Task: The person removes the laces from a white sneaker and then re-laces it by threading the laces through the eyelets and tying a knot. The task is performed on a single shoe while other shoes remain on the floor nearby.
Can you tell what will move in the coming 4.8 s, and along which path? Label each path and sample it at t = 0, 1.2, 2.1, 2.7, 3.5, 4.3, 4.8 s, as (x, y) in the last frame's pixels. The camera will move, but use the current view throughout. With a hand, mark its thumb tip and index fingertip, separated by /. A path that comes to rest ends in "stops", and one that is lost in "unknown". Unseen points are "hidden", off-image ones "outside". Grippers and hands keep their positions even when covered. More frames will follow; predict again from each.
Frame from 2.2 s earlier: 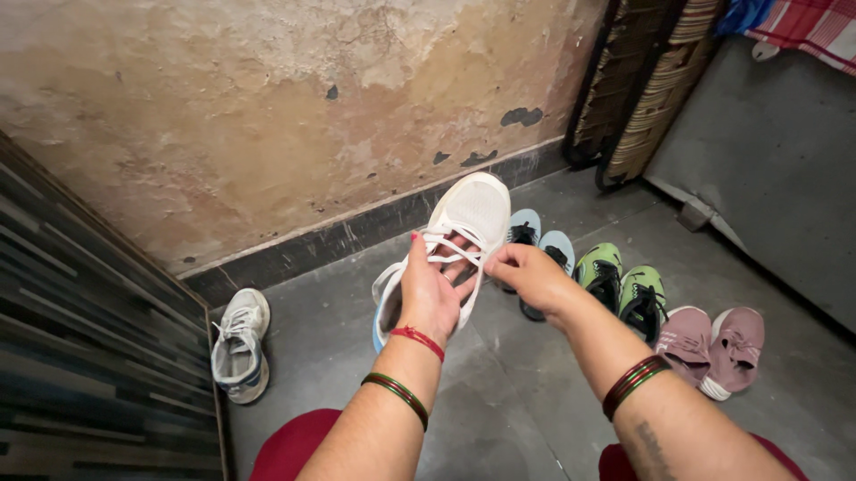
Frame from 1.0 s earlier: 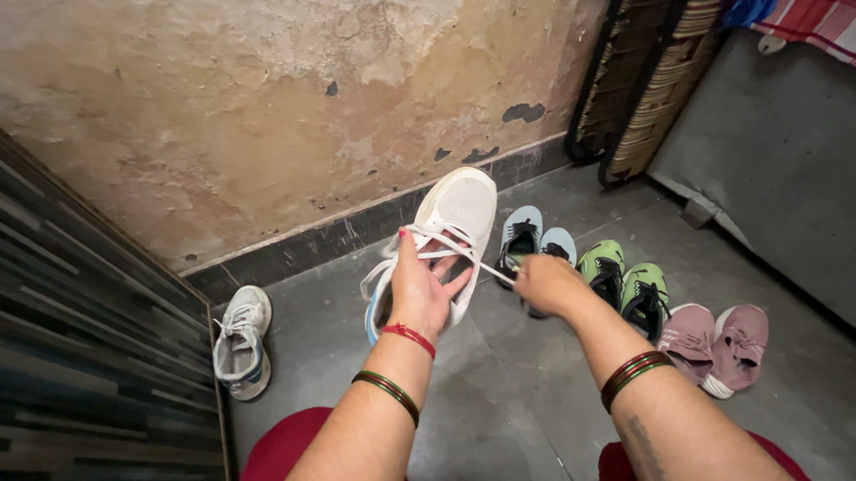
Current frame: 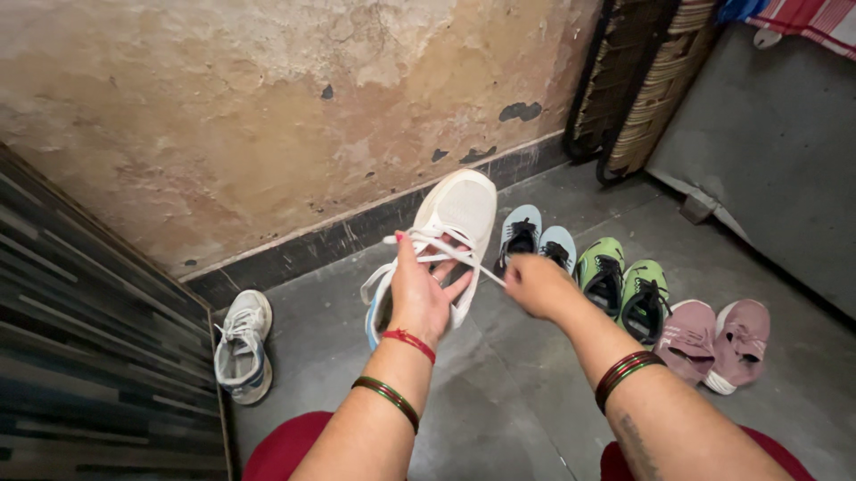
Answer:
white sneaker with blue heel trim: (436, 251) (435, 251) (432, 251) (441, 253) (435, 255) (475, 312) (472, 308)
white shoelace: (457, 255) (452, 258) (451, 255) (463, 258) (467, 263) (500, 307) (495, 303)
left hand: (399, 234)/(436, 230) (401, 233)/(437, 230) (396, 232)/(432, 230) (407, 235)/(441, 235) (420, 238)/(443, 234) (493, 297)/(502, 306) (491, 284)/(503, 293)
right hand: (506, 278)/(510, 276) (492, 277)/(491, 260) (496, 272)/(492, 266) (499, 277)/(496, 282) (493, 278)/(498, 264) (508, 299)/(514, 292) (500, 283)/(510, 282)

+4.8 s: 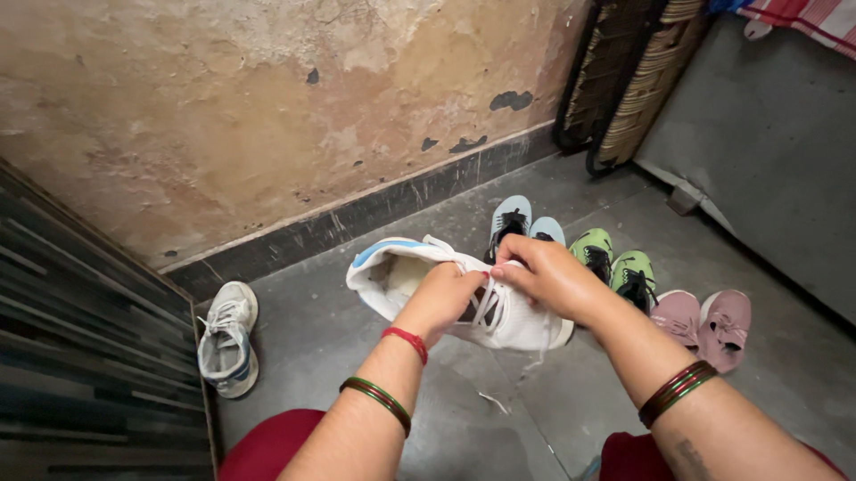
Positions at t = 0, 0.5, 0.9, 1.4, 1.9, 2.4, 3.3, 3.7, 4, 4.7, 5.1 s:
white sneaker with blue heel trim: (465, 298) (471, 310) (469, 299) (437, 286) (421, 278) (421, 278) (467, 293) (477, 302) (481, 308) (480, 316) (477, 316)
white shoelace: (490, 294) (487, 307) (493, 298) (500, 265) (529, 259) (531, 253) (478, 262) (482, 268) (483, 270) (489, 290) (488, 303)
left hand: (485, 274)/(497, 283) (481, 261)/(483, 282) (482, 264)/(484, 266) (447, 250)/(444, 247) (425, 241)/(424, 236) (416, 237)/(414, 234) (467, 258)/(475, 257) (480, 261)/(489, 264) (477, 261)/(487, 275) (475, 274)/(483, 285) (475, 271)/(477, 287)
right hand: (495, 273)/(505, 272) (493, 269)/(495, 280) (505, 253)/(500, 268) (514, 251)/(516, 255) (590, 264)/(593, 253) (605, 251)/(590, 245) (503, 269)/(496, 254) (492, 268)/(489, 258) (490, 273)/(494, 272) (494, 288)/(497, 285) (504, 302)/(504, 299)

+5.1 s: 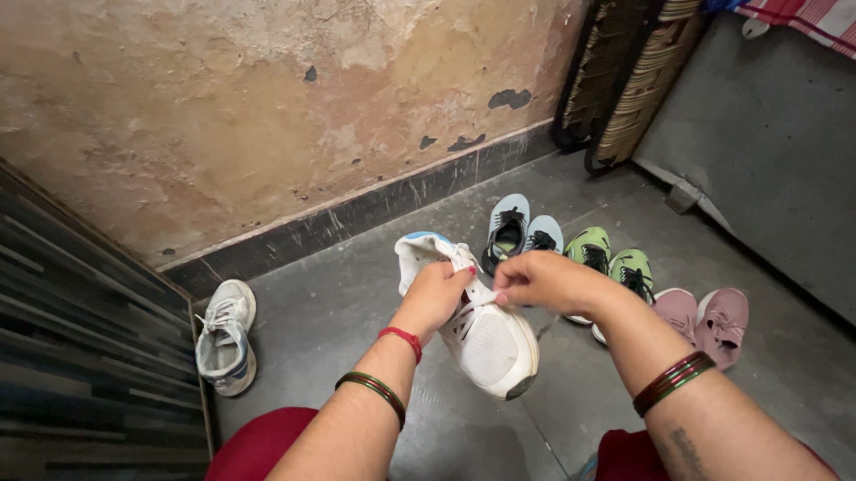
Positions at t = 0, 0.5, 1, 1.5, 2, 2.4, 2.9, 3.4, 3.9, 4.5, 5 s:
white sneaker with blue heel trim: (473, 314) (476, 317) (487, 322) (485, 319) (502, 323) (469, 312) (414, 290) (485, 310) (495, 314) (446, 291) (446, 295)
white shoelace: (484, 301) (477, 296) (486, 288) (489, 294) (503, 285) (504, 274) (495, 262) (481, 302) (492, 290) (502, 261) (462, 295)
left hand: (471, 270)/(473, 285) (470, 274)/(480, 288) (482, 278)/(485, 293) (485, 284)/(491, 299) (501, 282)/(505, 291) (468, 275)/(474, 282) (416, 255)/(424, 268) (480, 270)/(488, 281) (500, 287)/(502, 288) (453, 263)/(453, 269) (441, 260)/(449, 264)
right hand: (500, 300)/(500, 297) (490, 277)/(480, 280) (512, 258)/(503, 248) (514, 266)/(509, 260) (517, 269)/(517, 264) (546, 273)/(545, 276) (533, 254)/(529, 264) (487, 289)/(492, 283) (515, 277)/(511, 278) (545, 261)/(548, 267) (507, 288)/(502, 299)

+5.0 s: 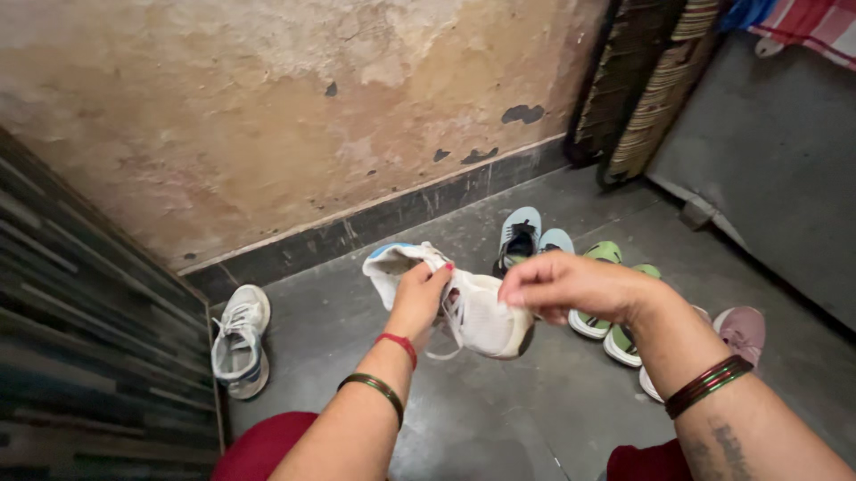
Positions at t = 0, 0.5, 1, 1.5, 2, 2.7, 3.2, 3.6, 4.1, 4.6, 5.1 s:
white sneaker with blue heel trim: (453, 302) (487, 311) (492, 315) (474, 301) (465, 306) (496, 313) (482, 309) (464, 297) (456, 298) (463, 303) (476, 309)
white shoelace: (468, 302) (487, 300) (496, 289) (504, 274) (492, 263) (493, 300) (499, 280) (505, 274) (512, 271) (508, 278) (477, 293)
left hand: (449, 267)/(457, 271) (482, 271)/(491, 282) (495, 284)/(501, 281) (478, 274)/(481, 272) (465, 267)/(472, 280) (495, 272)/(499, 285) (488, 283)/(494, 277) (470, 274)/(474, 270) (462, 273)/(466, 269) (460, 268)/(467, 272) (473, 274)/(478, 284)
right hand: (512, 296)/(507, 307) (494, 286)/(499, 283) (509, 277)/(508, 281) (539, 280)/(542, 291) (533, 248)/(529, 261) (502, 289)/(507, 285) (521, 278)/(521, 283) (554, 286)/(555, 284) (589, 276)/(595, 276) (574, 232)/(572, 220) (499, 276)/(495, 262)

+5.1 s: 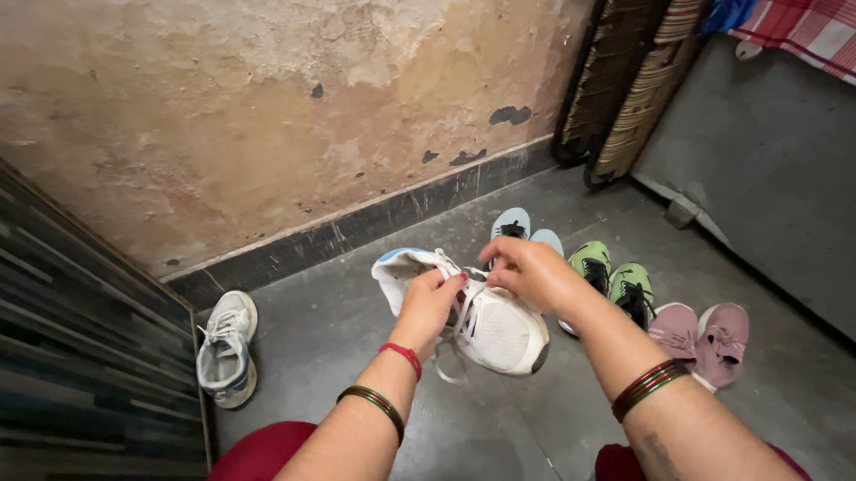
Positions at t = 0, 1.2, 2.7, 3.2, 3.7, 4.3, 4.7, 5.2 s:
white sneaker with blue heel trim: (467, 313) (468, 316) (459, 296) (451, 286) (437, 265) (430, 266) (392, 260) (422, 263)
white shoelace: (468, 297) (475, 311) (463, 293) (465, 287) (442, 251) (443, 257) (432, 269) (428, 249)
left hand: (463, 278)/(468, 288) (470, 284)/(480, 293) (452, 270)/(460, 272) (449, 266)/(460, 267) (430, 252)/(445, 255) (425, 252)/(438, 252) (378, 239)/(393, 236) (415, 246)/(431, 249)
right hand: (489, 279)/(485, 266) (481, 291)/(487, 285) (471, 276)/(469, 267) (471, 274)/(464, 256) (451, 268)/(453, 260) (456, 273)/(461, 275) (510, 309)/(514, 307) (437, 262)/(437, 255)

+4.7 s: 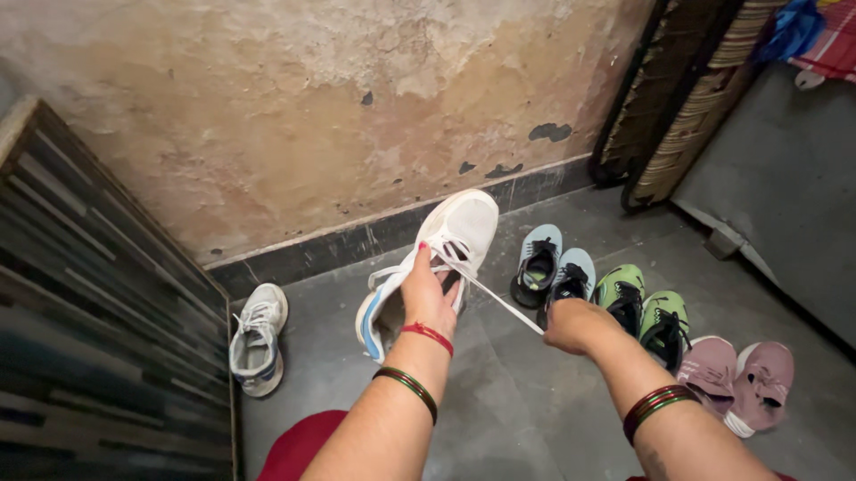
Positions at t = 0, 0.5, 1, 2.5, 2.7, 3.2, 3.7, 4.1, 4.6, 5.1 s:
white sneaker with blue heel trim: (433, 267) (464, 273) (472, 277) (433, 261) (452, 265) (444, 268) (425, 260) (430, 261) (460, 266) (448, 274)
white shoelace: (471, 279) (477, 259) (482, 270) (453, 254) (468, 258) (464, 264) (456, 273) (446, 256) (471, 262) (466, 270)
left hand: (422, 246)/(435, 244) (458, 255)/(473, 259) (462, 260)/(475, 261) (420, 242)/(435, 239) (440, 249)/(454, 247) (433, 248)/(448, 246) (407, 241)/(419, 238) (415, 242)/(430, 239) (443, 247)/(453, 242) (440, 249)/(448, 247)
right hand: (549, 326)/(552, 325) (485, 274)/(484, 266) (492, 285)/(489, 264) (505, 298)/(502, 290) (486, 284)/(488, 270) (490, 291)/(485, 284) (534, 342)/(532, 343) (499, 292)/(500, 283) (490, 287)/(493, 293) (493, 301)/(493, 307)

